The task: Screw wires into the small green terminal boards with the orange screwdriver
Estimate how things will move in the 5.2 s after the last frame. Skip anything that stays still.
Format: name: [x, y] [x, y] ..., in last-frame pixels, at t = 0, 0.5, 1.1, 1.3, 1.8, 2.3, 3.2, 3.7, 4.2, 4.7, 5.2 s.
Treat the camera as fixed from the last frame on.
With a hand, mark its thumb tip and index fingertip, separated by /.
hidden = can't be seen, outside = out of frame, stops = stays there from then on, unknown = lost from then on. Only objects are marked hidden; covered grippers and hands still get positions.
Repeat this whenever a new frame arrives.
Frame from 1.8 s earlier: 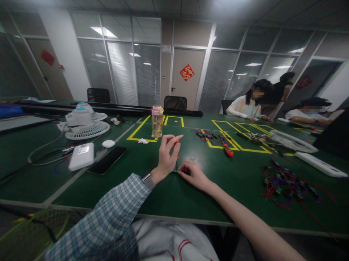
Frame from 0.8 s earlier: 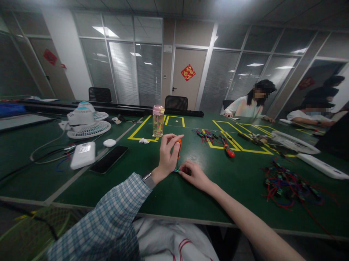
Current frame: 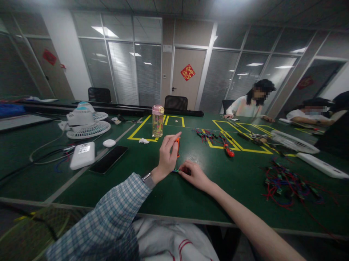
left hand: [176, 143]/[182, 134] [176, 143]/[182, 136] [177, 143]/[181, 134] [184, 144]/[182, 137] [180, 143]/[181, 135] [176, 142]/[182, 134] [176, 142]/[182, 135] [179, 143]/[182, 134] [181, 143]/[182, 136] stops

